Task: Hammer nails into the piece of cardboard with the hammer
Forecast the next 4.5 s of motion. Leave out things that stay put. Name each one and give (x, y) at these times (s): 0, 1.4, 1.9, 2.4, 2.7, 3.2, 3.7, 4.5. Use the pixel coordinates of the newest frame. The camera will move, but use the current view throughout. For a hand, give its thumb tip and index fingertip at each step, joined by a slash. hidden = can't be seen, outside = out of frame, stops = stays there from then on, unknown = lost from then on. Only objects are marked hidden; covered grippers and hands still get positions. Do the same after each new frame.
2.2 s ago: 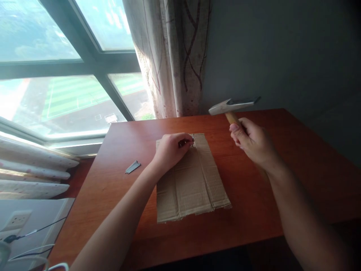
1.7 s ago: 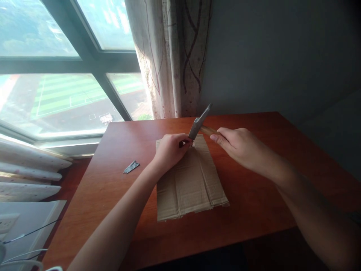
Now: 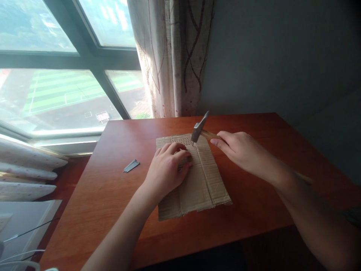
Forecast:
hammer with wooden handle: (211, 136) (266, 125) (270, 124) (280, 126) (278, 126) (279, 126) (280, 126) (275, 128)
small metal nail: hidden hidden hidden hidden hidden (144, 162) (194, 141) (194, 143)
left hand: (188, 162)/(191, 158) (188, 163)/(191, 157) (137, 153)/(137, 149) (135, 167)/(134, 170) (136, 168)/(135, 169) (142, 160)/(141, 161) (189, 141)/(190, 141) (188, 143)/(190, 143)
right hand: (212, 141)/(224, 149) (253, 126)/(251, 142) (259, 127)/(257, 145) (269, 128)/(262, 147) (265, 128)/(261, 147) (266, 128)/(261, 146) (266, 128)/(262, 145) (260, 131)/(257, 147)

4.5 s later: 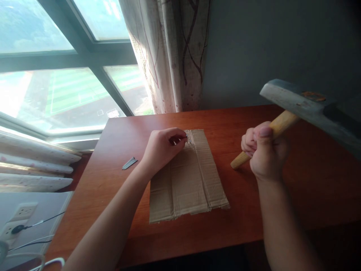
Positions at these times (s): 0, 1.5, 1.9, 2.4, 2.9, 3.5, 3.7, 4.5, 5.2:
hammer with wooden handle: (283, 123) (209, 126) (208, 132) (207, 133) (203, 133) (202, 137) (203, 138) (272, 121) (279, 126)
left hand: (183, 141)/(186, 141) (183, 141)/(187, 141) (183, 142)/(186, 142) (181, 156)/(181, 142) (180, 157)/(180, 145) (181, 157)/(180, 145) (181, 157)/(180, 145) (181, 158)/(180, 145) (165, 144)/(164, 133)
right hand: (264, 127)/(260, 145) (204, 135)/(225, 145) (204, 137)/(223, 148) (204, 138)/(222, 150) (201, 139)/(218, 150) (199, 143)/(214, 153) (199, 143)/(215, 154) (250, 124)/(251, 146) (257, 131)/(255, 148)

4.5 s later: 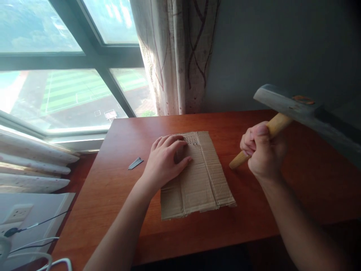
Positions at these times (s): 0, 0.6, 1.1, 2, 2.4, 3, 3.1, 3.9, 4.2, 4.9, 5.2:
hammer with wooden handle: (279, 124) (284, 128) (289, 130) (291, 130) (290, 130) (289, 129) (290, 130) (280, 128) (232, 133) (214, 131) (211, 136)
small metal nail: hidden hidden hidden (141, 161) (176, 146) (192, 140) stops
left hand: (189, 158)/(187, 146) (175, 144)/(174, 134) (139, 164)/(138, 166) (140, 164)/(139, 165) (173, 148)/(170, 145) (189, 141)/(190, 141) (189, 141)/(189, 142) stops
right hand: (258, 126)/(258, 146) (264, 133)/(261, 148) (269, 134)/(263, 149) (270, 133)/(265, 149) (268, 133)/(265, 149) (267, 133)/(263, 147) (267, 133)/(263, 147) (261, 131)/(257, 147) (226, 139)/(236, 148) (213, 138)/(232, 149) (209, 140)/(227, 152)

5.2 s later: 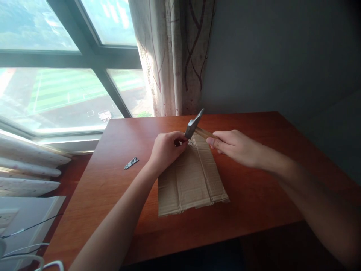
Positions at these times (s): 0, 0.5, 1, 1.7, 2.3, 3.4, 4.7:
hammer with wooden handle: (206, 135) (206, 136) (210, 131) (204, 138) (217, 128) (268, 128) (268, 128)
left hand: (184, 144)/(187, 144) (185, 144)/(187, 144) (183, 152)/(184, 146) (183, 154)/(184, 149) (183, 154)/(183, 149) (140, 149)/(140, 147) (135, 165)/(135, 167)
right hand: (204, 139)/(221, 151) (205, 139)/(220, 151) (208, 136)/(223, 149) (202, 142)/(216, 154) (212, 133)/(224, 143) (252, 130)/(249, 147) (250, 131)/(249, 148)

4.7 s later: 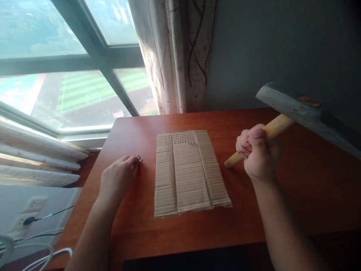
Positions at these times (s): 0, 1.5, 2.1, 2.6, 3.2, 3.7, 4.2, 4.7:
hammer with wooden handle: (278, 126) (280, 127) (280, 127) (279, 127) (220, 131) (200, 134) (203, 132) (202, 135)
small metal nail: (138, 159) (185, 140) (186, 140) (186, 140) (186, 140) (186, 140) (187, 140) (186, 143)
left hand: (137, 163)/(138, 165) (182, 140)/(185, 140) (182, 141)/(185, 140) (181, 141)/(185, 140) (181, 142)/(185, 141) (182, 141)/(185, 142) (181, 142)/(185, 142) (181, 148)/(183, 139)
right hand: (255, 129)/(255, 148) (256, 128)/(254, 148) (255, 129)/(255, 148) (256, 130)/(255, 149) (220, 134)/(225, 148) (202, 134)/(214, 151) (203, 133)/(216, 152) (203, 134)/(217, 152)

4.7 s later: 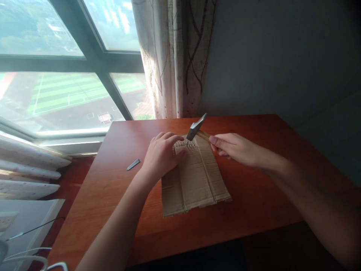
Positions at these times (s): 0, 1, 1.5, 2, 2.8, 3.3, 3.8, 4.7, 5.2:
hammer with wooden handle: (206, 138) (200, 142) (247, 123) (267, 132) (275, 136) stops
small metal nail: hidden hidden hidden hidden hidden hidden (136, 164) (153, 156) (185, 143)
left hand: (183, 151)/(185, 142) (184, 154)/(183, 147) (184, 154)/(183, 147) (181, 149)/(180, 143) (137, 166)/(135, 167) (136, 165)/(136, 166) (137, 165)/(136, 167) (153, 157)/(150, 155) (183, 143)/(184, 143)
right hand: (209, 137)/(218, 153) (202, 141)/(212, 156) (234, 126)/(237, 140) (251, 136)/(250, 151) (255, 137)/(255, 153) stops

